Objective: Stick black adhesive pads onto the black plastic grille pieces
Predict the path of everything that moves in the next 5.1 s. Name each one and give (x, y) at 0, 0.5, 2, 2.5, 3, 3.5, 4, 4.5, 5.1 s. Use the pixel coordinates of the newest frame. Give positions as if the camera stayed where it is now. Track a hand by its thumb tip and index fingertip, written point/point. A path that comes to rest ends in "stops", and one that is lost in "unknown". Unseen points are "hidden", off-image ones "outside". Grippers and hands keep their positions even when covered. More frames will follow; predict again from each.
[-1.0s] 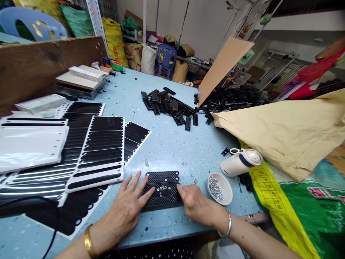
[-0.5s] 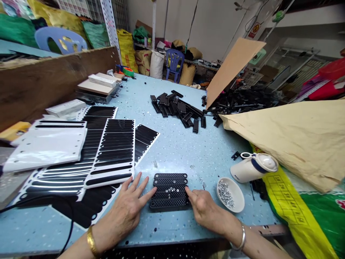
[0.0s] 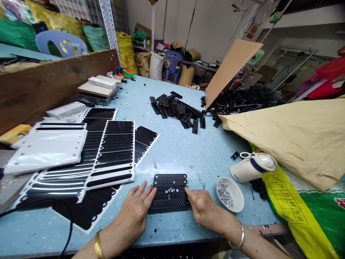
left hand: (139, 206)/(157, 189) (166, 197)/(175, 187) (143, 210)/(162, 197) (143, 210)/(162, 197) (142, 210)/(162, 197) (143, 209)/(162, 197) (143, 208)/(163, 197) (144, 208)/(162, 197) (133, 212)/(156, 198)
right hand: (191, 198)/(182, 191) (176, 182)/(174, 187) (198, 208)/(185, 195) (197, 205)/(185, 196) (195, 205)/(185, 198) (188, 195)/(184, 198) (188, 194)/(185, 198) (188, 196)/(187, 195) (188, 194)/(187, 198)

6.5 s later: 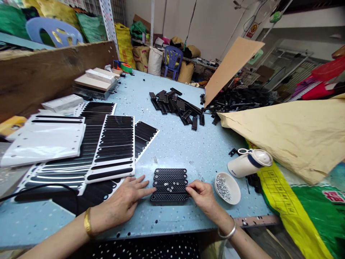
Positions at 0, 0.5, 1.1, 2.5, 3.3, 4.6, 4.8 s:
left hand: (133, 197)/(157, 190) (164, 192)/(168, 194) (159, 198)/(160, 207) (147, 207)/(162, 199) (142, 209)/(157, 199) (163, 185)/(169, 186) (166, 184)/(166, 190)
right hand: (188, 187)/(186, 192) (182, 189)/(176, 192) (178, 196)/(175, 199) (195, 205)/(185, 200) (194, 206)/(185, 200) (179, 183)/(176, 188) (178, 183)/(178, 191)

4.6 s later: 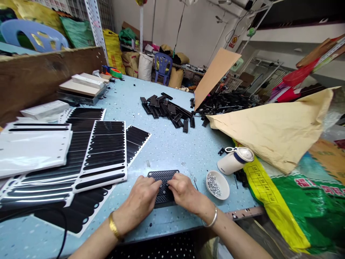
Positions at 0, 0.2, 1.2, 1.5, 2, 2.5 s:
left hand: (155, 188)/(161, 189) (158, 186)/(160, 192) (155, 177)/(156, 182) (156, 184)/(157, 189) (167, 178)/(166, 186) (225, 186)/(224, 181)
right hand: (172, 185)/(168, 190) (171, 184)/(170, 192) (183, 189)/(181, 194) (165, 190)/(164, 196) (213, 179)/(210, 180) (231, 186)/(225, 181)

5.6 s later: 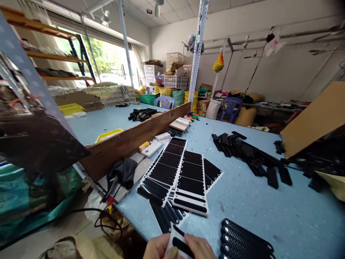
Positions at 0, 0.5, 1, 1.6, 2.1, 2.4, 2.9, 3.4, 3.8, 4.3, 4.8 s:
white backing sheet: (179, 243) hidden hidden (183, 184) stops
black adhesive pad: hidden hidden (289, 245) outside outside outside outside outside outside outside outside

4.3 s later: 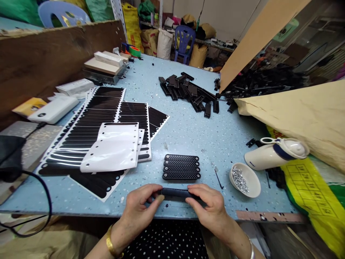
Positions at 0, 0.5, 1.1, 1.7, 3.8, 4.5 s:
white backing sheet: (113, 147) (113, 147) (113, 147) (113, 147) (115, 218) (120, 234)
black adhesive pad: hidden hidden hidden hidden (122, 194) (128, 224)
left hand: (162, 194)/(163, 189) (161, 195)/(163, 188) (161, 194)/(165, 192) (161, 193)/(166, 192) (89, 216)/(106, 206) (103, 235)/(121, 225)
right hand: (189, 196)/(186, 192) (188, 196)/(185, 192) (186, 196)/(184, 191) (186, 197)/(185, 189) (126, 242)/(124, 226) (119, 233)/(113, 221)

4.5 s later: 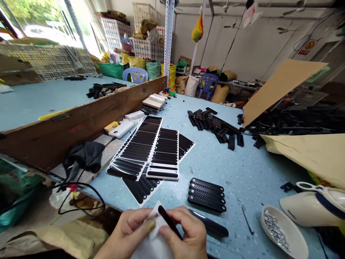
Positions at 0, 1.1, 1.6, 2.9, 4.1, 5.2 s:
white backing sheet: (153, 239) (150, 167) stops
black adhesive pad: (170, 222) (235, 213) (208, 224) (209, 203) (204, 202) (204, 202)
left hand: (156, 222)/(164, 222) (146, 133)/(144, 126) (201, 217)/(196, 229) (191, 199)/(193, 199) (190, 200)/(192, 200) (191, 199)/(195, 199)
right hand: (163, 228)/(161, 215) (230, 214)/(229, 208) (214, 234)/(212, 220) (220, 210)/(217, 205) (216, 210)/(214, 204) (213, 208)/(210, 203)

